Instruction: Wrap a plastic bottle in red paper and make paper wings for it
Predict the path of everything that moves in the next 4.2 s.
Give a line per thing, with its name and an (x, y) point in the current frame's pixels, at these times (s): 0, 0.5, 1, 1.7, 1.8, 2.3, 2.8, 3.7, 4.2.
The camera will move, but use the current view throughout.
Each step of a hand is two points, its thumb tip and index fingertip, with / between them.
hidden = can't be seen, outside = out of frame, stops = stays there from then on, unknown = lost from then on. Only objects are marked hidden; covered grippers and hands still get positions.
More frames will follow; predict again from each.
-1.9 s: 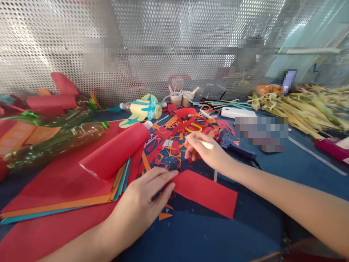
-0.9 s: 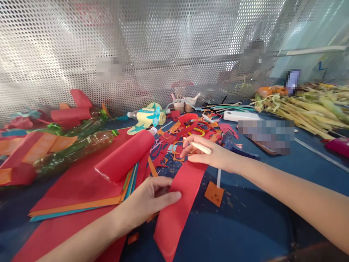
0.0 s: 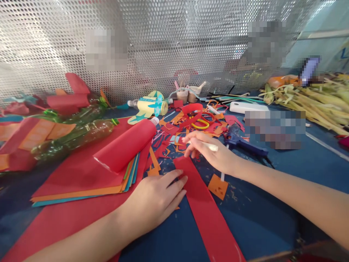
white marker pen: (204, 145) (198, 155) (196, 157) (196, 157) (196, 156) (201, 151) (204, 150) (197, 155) (196, 157)
right hand: (188, 145)/(187, 148) (182, 156)/(191, 158) (181, 158)/(190, 160) (181, 158)/(189, 159) (182, 157)/(190, 158) (189, 152)/(196, 155) (192, 152)/(200, 154) (184, 156)/(192, 157) (182, 158)/(191, 160)

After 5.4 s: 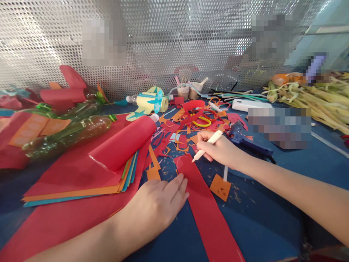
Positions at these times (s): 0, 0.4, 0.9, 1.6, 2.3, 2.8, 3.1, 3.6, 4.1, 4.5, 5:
red paper strip: (206, 209) (206, 209) (206, 207) (200, 209) (200, 209) (200, 209) (200, 209) (200, 205) (194, 196) (167, 189) (166, 188)
white marker pen: (207, 146) (207, 146) (209, 140) (200, 154) (192, 151) (194, 154) (203, 126) (205, 137) stops
yellow and red handled scissors: (199, 121) (199, 121) (199, 121) (199, 121) (199, 121) (199, 121) (199, 121) (199, 121) (199, 121) (197, 118) (217, 94)
left hand: (184, 194)/(187, 185) (184, 195)/(188, 186) (179, 190)/(190, 181) (160, 162)/(168, 161) (171, 162)/(165, 155) (172, 166)/(168, 165) (172, 160)/(168, 149) (178, 174)/(169, 156) (180, 164)/(169, 148) (175, 158)/(168, 155) (175, 158)/(166, 150)
right hand: (196, 145)/(205, 149) (196, 145)/(204, 149) (198, 136)/(207, 144) (195, 153)/(200, 155) (189, 143)/(196, 150) (188, 147)/(198, 155) (201, 125)/(199, 130) (227, 127)/(227, 129) (223, 121)/(224, 122) (197, 117)/(197, 113) (211, 94)/(215, 89)

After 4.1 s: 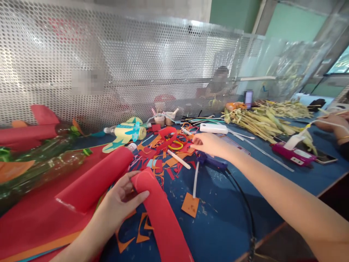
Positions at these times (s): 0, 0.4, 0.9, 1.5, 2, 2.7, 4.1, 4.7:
red paper strip: (162, 218) (137, 216) (137, 216) (135, 231) (126, 232) (129, 233) (140, 230) (128, 231)
yellow and red handled scissors: (173, 143) (172, 144) (184, 124) (168, 176) (162, 203) (155, 207) (158, 206) (163, 200)
left hand: (153, 191)/(145, 177) (148, 186)/(143, 184) (148, 186)/(141, 180) (143, 182)/(144, 180) (130, 185)/(135, 175) (130, 187)/(135, 178) (134, 190)/(137, 189) (131, 185)/(140, 181)
right hand: (191, 146)/(193, 145) (172, 143)/(173, 139) (180, 125)/(183, 120) (171, 170)/(166, 192) (163, 229)/(160, 227) (157, 231)/(152, 223) (157, 223)/(170, 227) (162, 218)/(178, 216)

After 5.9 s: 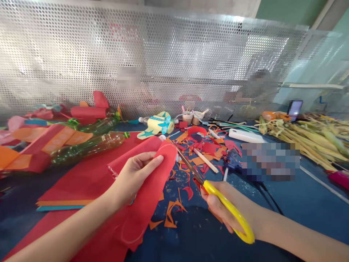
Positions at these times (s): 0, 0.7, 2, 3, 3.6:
yellow and red handled scissors: (206, 186) (208, 186) (211, 186) (211, 186) (214, 185)
left hand: (166, 158)/(168, 163) (165, 157)/(165, 164) (174, 166)/(172, 176) (174, 166)/(171, 178) (171, 165)/(171, 161)
right hand: (205, 198)/(212, 206) (209, 196)/(214, 209) (213, 210)/(224, 207) (219, 204)/(222, 207) (219, 203)/(228, 203)

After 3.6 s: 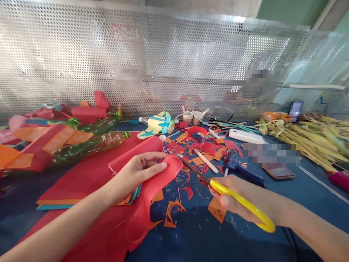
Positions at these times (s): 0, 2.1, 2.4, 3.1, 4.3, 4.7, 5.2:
red paper strip: (148, 189) (156, 146) (157, 146) (157, 145) (159, 139) (158, 136) (162, 132)
yellow and red handled scissors: (213, 185) (217, 182) (217, 181) (217, 181) (218, 179) (216, 177) (216, 174)
left hand: (170, 164)/(171, 161) (189, 144)/(186, 146) (188, 144)/(185, 145) (189, 146)/(184, 147) (188, 141)/(185, 142) (187, 139)/(184, 140) (184, 136)/(182, 136)
right hand: (218, 203)/(227, 203) (230, 206)/(207, 199) (230, 203)/(202, 194) (227, 200)/(210, 195) (229, 196)/(219, 196) (223, 195)/(220, 195) (220, 191)/(220, 192)

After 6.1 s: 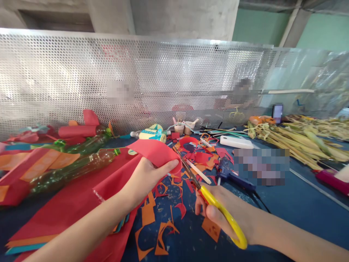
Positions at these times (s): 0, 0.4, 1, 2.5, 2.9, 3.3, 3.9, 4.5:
red paper strip: (153, 151) (152, 151) (156, 152) (157, 154) (158, 153) (157, 152) (172, 168) (171, 162)
yellow and red handled scissors: (202, 191) (202, 190) (203, 191) hidden (205, 191) (204, 188) (210, 175) (220, 166)
left hand: (179, 159)/(176, 158) (179, 159)/(178, 158) (178, 159)/(178, 157) (180, 162)/(179, 156) (179, 160)/(177, 158) (179, 160)/(177, 159) (177, 156)/(179, 157) (164, 149)/(161, 141)

